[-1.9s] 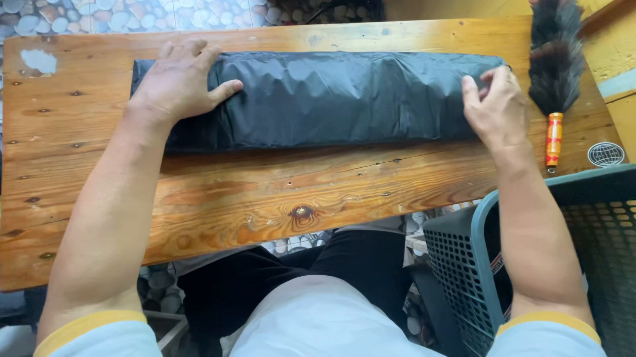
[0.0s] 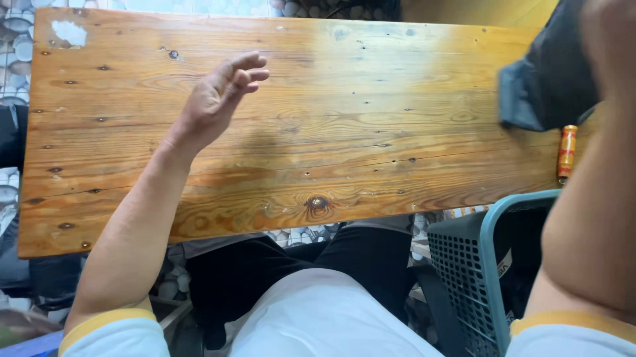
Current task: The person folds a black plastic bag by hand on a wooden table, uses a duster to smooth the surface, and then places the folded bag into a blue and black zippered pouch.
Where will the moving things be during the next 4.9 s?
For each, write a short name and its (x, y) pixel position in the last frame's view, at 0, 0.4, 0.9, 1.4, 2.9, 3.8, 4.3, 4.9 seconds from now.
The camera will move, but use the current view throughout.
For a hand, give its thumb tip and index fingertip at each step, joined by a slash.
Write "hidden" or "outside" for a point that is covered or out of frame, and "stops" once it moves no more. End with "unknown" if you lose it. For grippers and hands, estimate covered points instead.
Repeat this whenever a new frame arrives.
black plastic bag: (556, 74) (353, 108) (345, 116) (342, 108) (341, 104) (313, 97) (321, 82) (361, 82)
feather duster with orange handle: (573, 117) (573, 117) (573, 117) (572, 82) (339, 137) (541, 117) (525, 116) (593, 120)
left hand: (245, 77)/(260, 57) (119, 29)/(204, 57) (201, 85)/(182, 43) (195, 76)/(173, 33) (234, 91)/(214, 59) (248, 81)/(238, 52) (293, 67)/(291, 28) (318, 86)/(304, 99)
right hand: (532, 9)/(542, 2) (319, 146)/(287, 129) (394, 133)/(392, 103) (557, 105)/(579, 97) (399, 208)/(391, 178) (504, 163)/(511, 161) (483, 164)/(488, 157) (535, 172)/(539, 179)

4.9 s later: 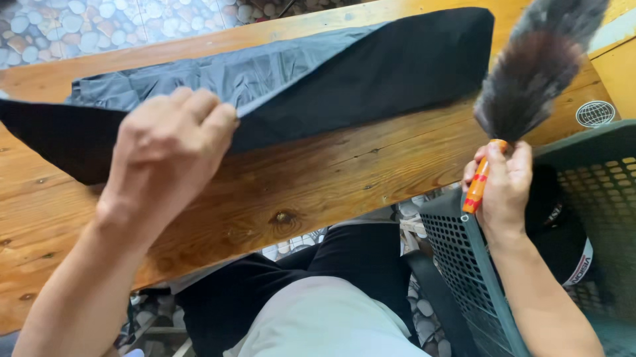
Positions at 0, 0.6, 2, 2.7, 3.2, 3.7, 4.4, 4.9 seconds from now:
black plastic bag: (273, 94) (271, 153) (292, 139) (282, 144) (283, 153) (279, 142) (282, 158) (289, 158)
feather duster with orange handle: (527, 84) (470, 139) (281, 232) (319, 158) (520, 52) (521, 72) (487, 55) (487, 55)
left hand: (227, 108)/(215, 125) (259, 252)/(244, 262) (105, 165)/(87, 156) (77, 168)/(74, 163) (121, 231)/(122, 217) (91, 236)/(103, 218) (96, 282)/(124, 262) (101, 292)/(127, 281)
right hand: (493, 143)/(499, 149) (466, 204)/(480, 169) (322, 258)/(320, 228) (370, 184)/(365, 152) (517, 98)/(529, 72) (512, 134)/(507, 94) (478, 190)/(463, 140) (488, 154)/(469, 142)

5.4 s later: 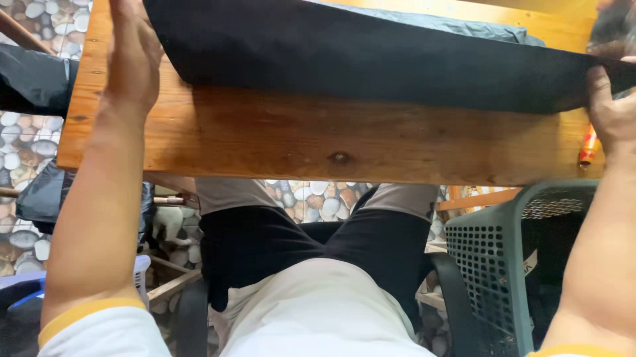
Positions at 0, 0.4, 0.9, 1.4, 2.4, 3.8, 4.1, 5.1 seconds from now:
black plastic bag: (373, 60) (380, 51) (369, 58) (354, 53) (341, 55) (340, 56) (348, 57) (345, 59)
left hand: outside (196, 6)/(185, 19) (204, 28)/(184, 27) (330, 40)/(321, 11) (267, 34)/(246, 5) (258, 32)/(241, 6) (254, 39)/(235, 9) (456, 57)/(447, 30)
right hand: (596, 65)/(614, 61) (578, 56)/(600, 45) (547, 69)/(569, 56) (337, 58)/(338, 27) (541, 31)/(529, 23) (455, 44)/(469, 24) (458, 45)/(469, 26) (551, 29)/(536, 22)

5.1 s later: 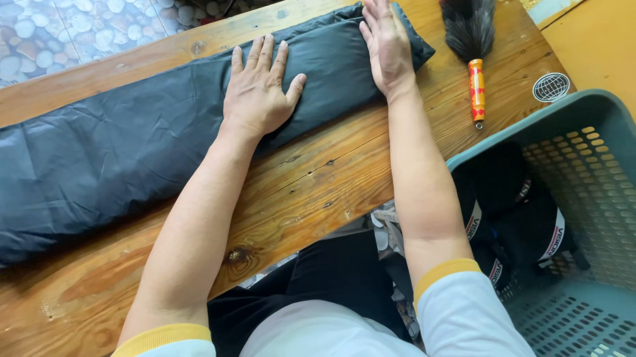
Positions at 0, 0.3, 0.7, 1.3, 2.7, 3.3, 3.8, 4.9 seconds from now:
black plastic bag: (194, 124) (189, 127) (184, 127) (213, 113) (210, 115) (203, 121) stops
left hand: (305, 76)/(285, 43) (303, 76)/(284, 43) (304, 77)/(284, 43) (263, 92)/(238, 54) (35, 156)/(8, 127) outside outside (16, 178)/(40, 148)
right hand: (387, 1)/outside (432, 7)/(399, 2) outside (312, 47)/(309, 28) (67, 179)/(49, 143) (62, 190)/(43, 155) (63, 189)/(41, 155) (69, 135)/(62, 104)

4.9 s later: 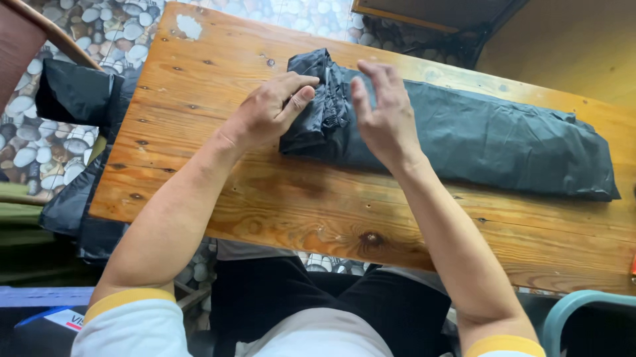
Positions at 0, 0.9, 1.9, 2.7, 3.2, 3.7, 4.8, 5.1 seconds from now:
black plastic bag: (442, 134) (427, 130) (450, 132) (468, 138) (475, 139) stops
left hand: (312, 94)/(320, 83) (326, 108)/(319, 72) (309, 103)/(289, 97) (336, 130)/(307, 87) (336, 136)/(325, 83) (345, 148)/(342, 97) (346, 156)/(354, 109) (344, 155)/(355, 109)
right hand: (355, 87)/(355, 66) (329, 130)/(325, 109) (324, 137)/(328, 108) (337, 128)/(333, 98) (356, 119)/(355, 98) (356, 123)/(359, 113) (392, 115)/(410, 82) (392, 117)/(410, 83)

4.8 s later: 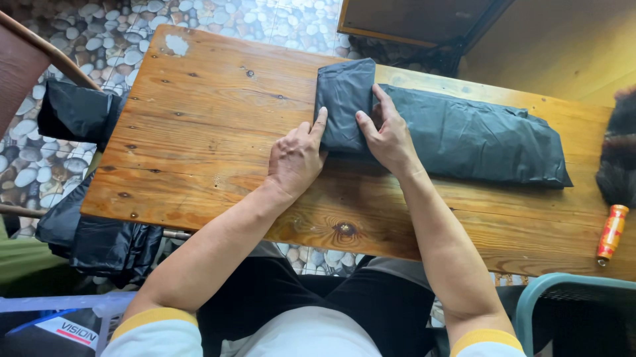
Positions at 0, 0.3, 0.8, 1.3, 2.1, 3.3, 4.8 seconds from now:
left hand: (322, 155)/(325, 111) (320, 155)/(326, 111) (318, 153)/(326, 113) (317, 153)/(327, 114) (313, 150)/(330, 118) (335, 92)/(325, 95) (359, 125)/(350, 96)
right hand: (359, 114)/(374, 85) (359, 116)/(373, 85) (360, 122)/(373, 93) (357, 124)/(370, 98) (361, 126)/(373, 99) (370, 116)/(380, 90) (360, 128)/(367, 104)

